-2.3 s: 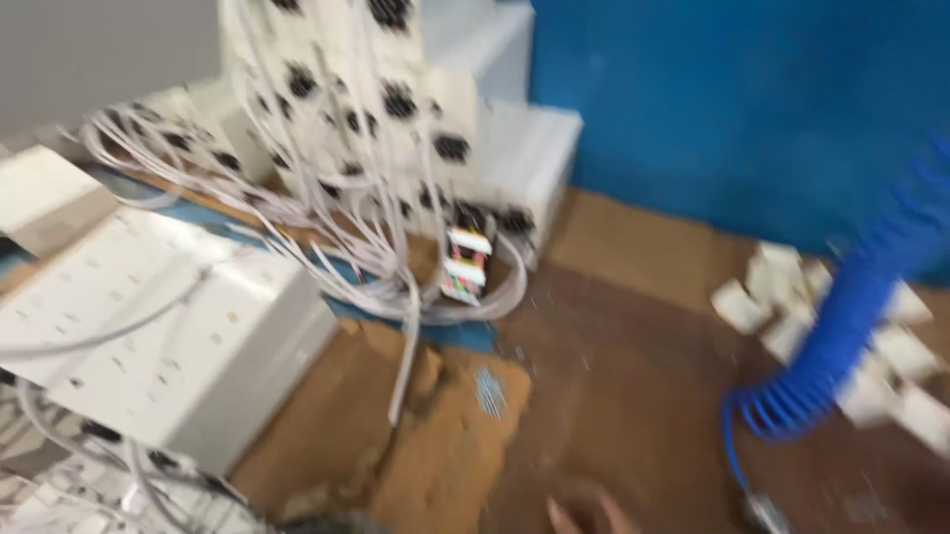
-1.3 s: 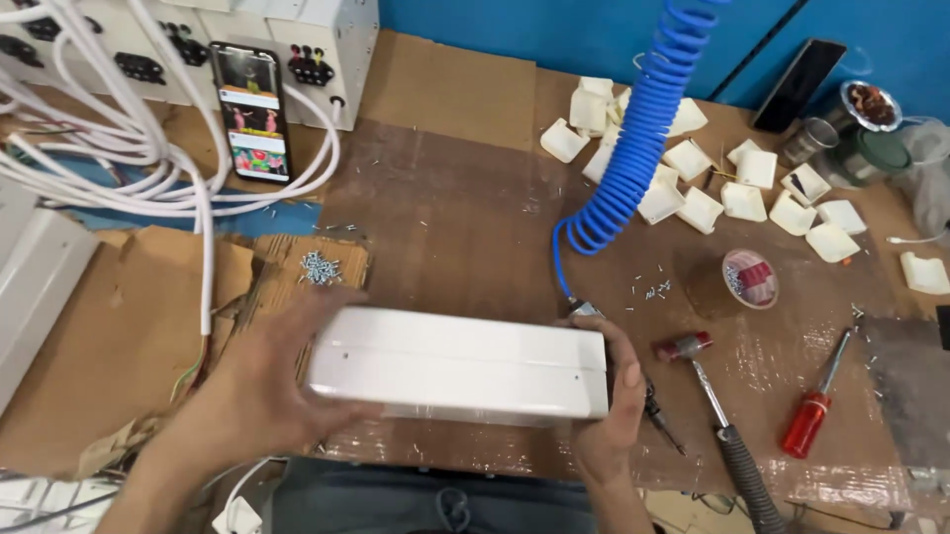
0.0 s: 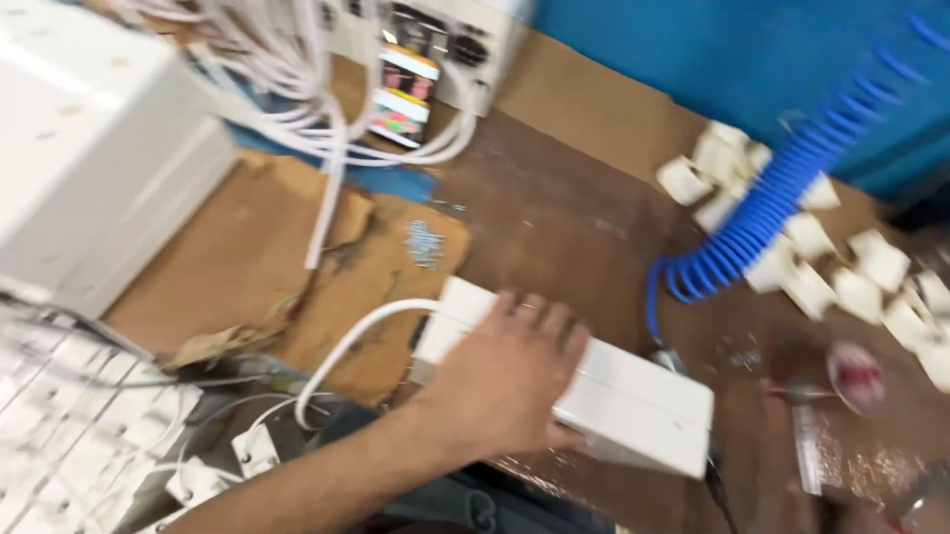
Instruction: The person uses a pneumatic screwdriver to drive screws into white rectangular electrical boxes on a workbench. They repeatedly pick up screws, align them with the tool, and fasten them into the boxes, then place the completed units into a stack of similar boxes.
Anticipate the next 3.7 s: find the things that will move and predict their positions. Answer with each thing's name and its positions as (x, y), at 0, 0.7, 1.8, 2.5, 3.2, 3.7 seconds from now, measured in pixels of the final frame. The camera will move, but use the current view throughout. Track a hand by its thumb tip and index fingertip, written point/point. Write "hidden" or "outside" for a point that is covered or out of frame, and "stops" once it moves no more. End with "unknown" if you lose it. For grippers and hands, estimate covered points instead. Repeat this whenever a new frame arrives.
white rectangular electrical box with cable: (572, 380) (549, 389) (596, 396) stops
red-headed mallet with black grip: (807, 445) (440, 205) outside stops
silver pneumatic screwdriver with blue coiled hose: (690, 400) (690, 400) (690, 400) (729, 432) outside outside
left hand: (580, 446)/(563, 323) (560, 459)/(555, 352) (460, 255)/(466, 231) (448, 242)/(456, 235) (367, 190)/(376, 179) (510, 470)/(517, 490)
right hand: (777, 515)/(793, 490) (548, 212)/(571, 170) unknown

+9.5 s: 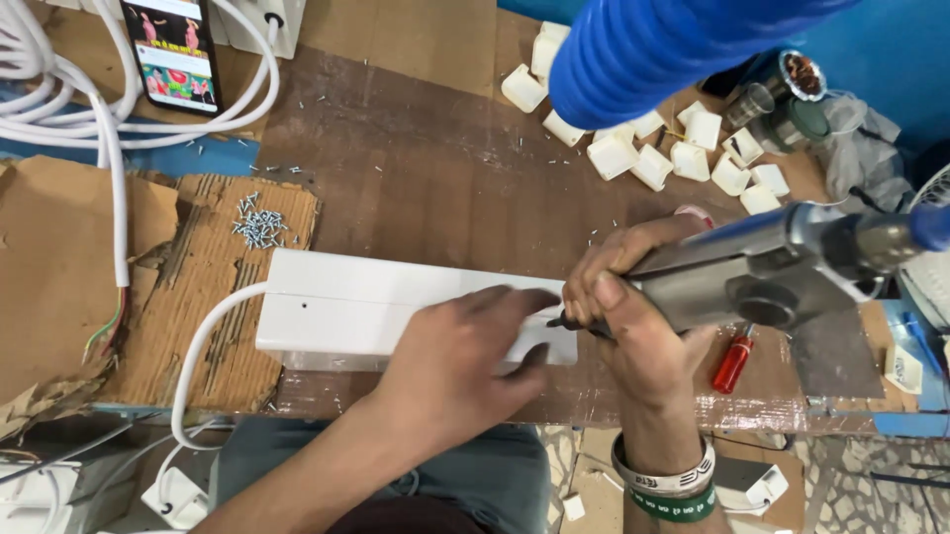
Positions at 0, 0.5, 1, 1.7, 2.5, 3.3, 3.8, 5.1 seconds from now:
white rectangular electrical box with cable: (416, 313) (416, 313) (416, 313) (416, 313) (416, 313) (417, 319) (410, 315) (397, 319)
silver pneumatic screwdriver with blue coiled hose: (727, 274) (708, 264) (826, 314) (612, 425) (545, 397) (395, 191) (352, 172) (354, 172)
small silver screw: hidden hidden hidden (408, 415) (403, 407) (320, 298) (328, 299) (290, 302)
left hand: (537, 360)/(536, 317) (273, 465)/(300, 437) (322, 468)/(344, 439) (348, 454)/(358, 428) (329, 465)/(345, 444) (281, 328)/(197, 265) (282, 319)/(208, 248) (282, 334)/(200, 262)
right hand: (598, 278)/(626, 261) (589, 274)/(613, 255) (796, 278)/(795, 255) (607, 439)/(589, 386) (551, 386)/(518, 349) (272, 221)/(303, 170) (217, 223)/(254, 194) (242, 214)/(251, 159)

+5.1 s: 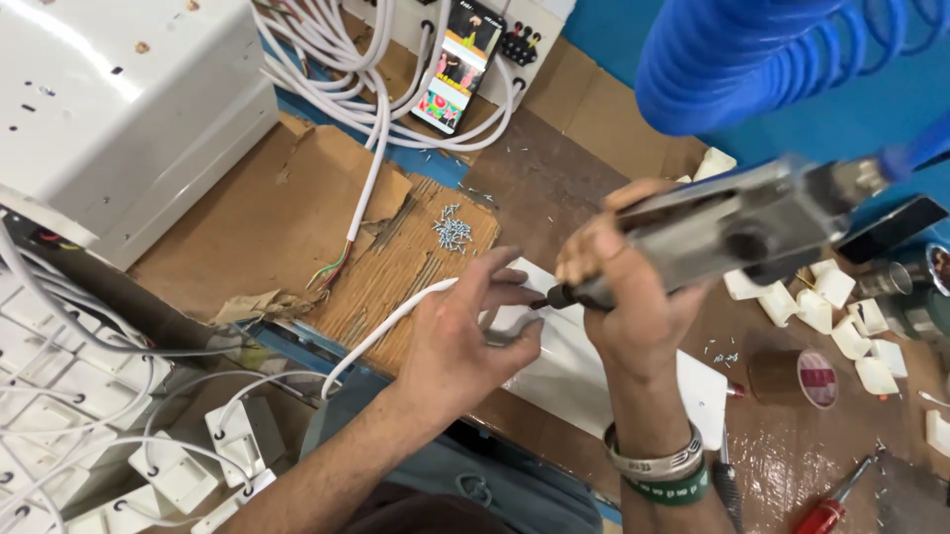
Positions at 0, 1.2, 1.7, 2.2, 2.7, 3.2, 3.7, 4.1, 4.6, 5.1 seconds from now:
white rectangular electrical box with cable: (579, 353) (612, 390) (608, 410) (564, 457) (591, 367) (615, 372) (662, 379) (651, 369) (652, 363) (630, 361)
silver pneumatic screwdriver with blue coiled hose: (705, 237) (712, 425) (712, 434) (712, 434) (712, 434) (700, 426) (799, 491) (758, 478) (732, 474) (727, 470)
small silver screw: (704, 405) (704, 405) (731, 444) hidden hidden hidden hidden hidden hidden hidden
small silver screw: (531, 306) (515, 352) (507, 379) hidden hidden hidden hidden hidden hidden hidden
left hand: (536, 327)/(513, 253) (511, 341)/(481, 295) (491, 366)/(477, 308) (492, 428)/(446, 370) (497, 382)/(511, 285) (524, 369)/(520, 264) (674, 507)/(673, 458) (802, 507)/(761, 448) (775, 491)/(740, 470) (752, 478)/(726, 453)
right hand: (606, 236)/(626, 204) (697, 438)/(719, 407) unknown

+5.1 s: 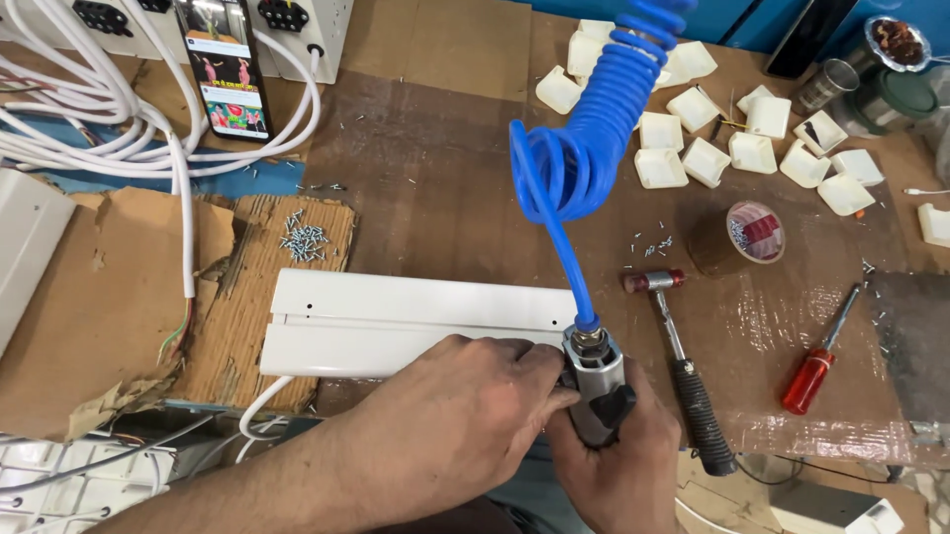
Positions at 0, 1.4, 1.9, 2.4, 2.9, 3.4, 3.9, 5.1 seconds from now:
silver pneumatic screwdriver with blue coiled hose: (597, 386) hidden hidden hidden (801, 461) (788, 468) (777, 480) (778, 293)
small silver screw: hidden hidden hidden hidden (519, 441) (527, 428) (535, 433) (558, 326)
left hand: (555, 410)/(530, 390) (218, 225)/(219, 220) (282, 205)/(282, 212) (269, 211)/(275, 206) (495, 447)/(507, 442) (508, 437)/(523, 418) (511, 445)/(526, 428) (556, 390)/(510, 301)

